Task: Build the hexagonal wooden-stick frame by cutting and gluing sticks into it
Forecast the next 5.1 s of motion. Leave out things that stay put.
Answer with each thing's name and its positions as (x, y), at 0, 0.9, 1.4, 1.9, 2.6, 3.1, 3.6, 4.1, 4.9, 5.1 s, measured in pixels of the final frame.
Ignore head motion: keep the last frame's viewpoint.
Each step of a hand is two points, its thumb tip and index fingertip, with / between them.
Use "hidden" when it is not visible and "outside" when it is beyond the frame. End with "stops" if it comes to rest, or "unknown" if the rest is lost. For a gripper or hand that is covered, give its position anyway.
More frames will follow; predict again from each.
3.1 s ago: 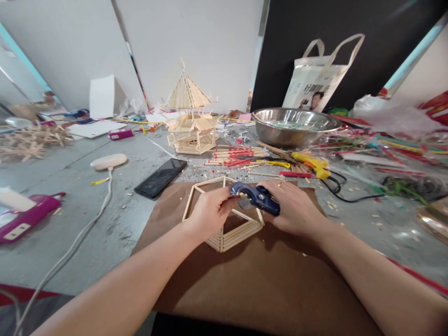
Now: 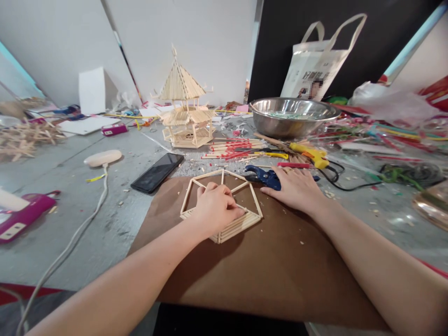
yellow hot glue gun: (311, 153) (311, 153) (311, 153) (327, 130) (295, 173) (268, 209) (267, 209) (269, 207) (281, 184) (285, 179)
short wooden stick: (238, 213) hidden hidden (230, 184) (216, 179) (216, 180) (216, 179) (216, 180) (224, 187) (227, 192)
left hand: (243, 211)/(237, 212) (244, 212)/(237, 215) (243, 213)/(238, 216) (231, 185)/(227, 196) (217, 172)/(213, 178) (217, 173)/(214, 179) (217, 172)/(214, 179) (217, 172)/(214, 178) (225, 179)/(223, 185) (231, 184)/(228, 189)
right hand: (263, 187)/(273, 168) (262, 189)/(271, 170) (321, 147)/(321, 153) (321, 141)/(321, 141) unknown

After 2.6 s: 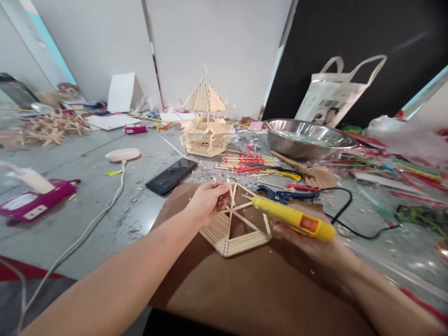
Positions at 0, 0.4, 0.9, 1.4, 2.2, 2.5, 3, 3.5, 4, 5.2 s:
yellow hot glue gun: (314, 199) (286, 232) (285, 232) (287, 230) (302, 210) (306, 205) (304, 207) (304, 208) (303, 210) hidden
short wooden stick: (231, 192) (230, 193) (230, 192) (231, 193) (238, 202) (242, 207) (243, 210) (242, 210) (243, 208) (243, 221)
left hand: (233, 186)/(228, 191) (232, 186)/(228, 191) (232, 186)/(228, 191) (233, 185)/(229, 191) (241, 193)/(237, 199) (246, 200)/(242, 204) (248, 203)/(244, 208) (248, 203)/(243, 207) (248, 200)/(243, 205) (249, 218)/(246, 220)

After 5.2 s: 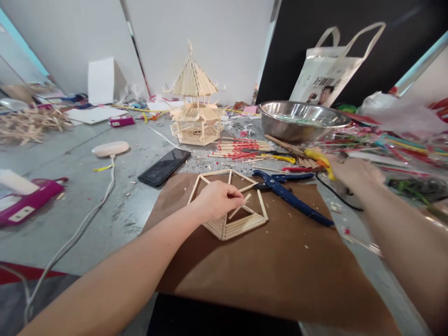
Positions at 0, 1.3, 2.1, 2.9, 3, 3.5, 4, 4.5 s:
short wooden stick: (239, 205) (244, 211) (245, 215) stops
left hand: (245, 202)/(242, 204) (245, 211)/(245, 211) (245, 213)/(243, 218) stops

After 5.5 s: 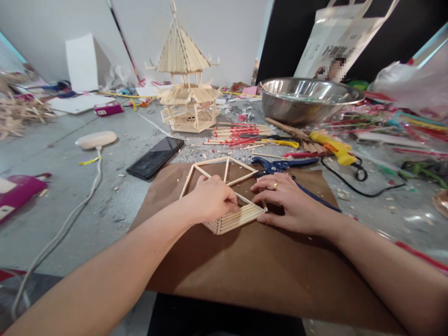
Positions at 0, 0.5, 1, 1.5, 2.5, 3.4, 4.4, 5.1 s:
left hand: (238, 207)/(236, 211) (233, 193)/(236, 194) (230, 187)/(231, 177) (229, 187)/(231, 187) (229, 186)/(231, 186) (245, 204)/(235, 208) (236, 205)/(235, 211) (238, 205)/(236, 211)
right hand: (261, 219)/(255, 207) (247, 208)/(242, 209) (226, 213)/(229, 219) (226, 211)/(229, 219) (227, 212)/(232, 221) (257, 199)/(256, 203) (251, 201)/(253, 206) (248, 201)/(253, 206)

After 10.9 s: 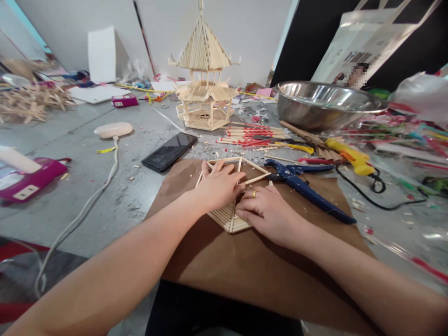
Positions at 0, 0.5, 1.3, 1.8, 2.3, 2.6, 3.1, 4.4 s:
left hand: (243, 185)/(246, 177) (244, 185)/(246, 178) (244, 185)/(246, 178) (245, 185)/(246, 177) (244, 185)/(243, 170) (239, 182)/(238, 166) (216, 158)/(216, 160) (218, 161)/(217, 160)
right hand: (239, 211)/(239, 219) (238, 211)/(239, 220) (239, 212)/(240, 221) (249, 201)/(244, 210) (259, 193)/(254, 196) (257, 192)/(250, 195) (282, 166)/(276, 169) (269, 151)/(268, 146)

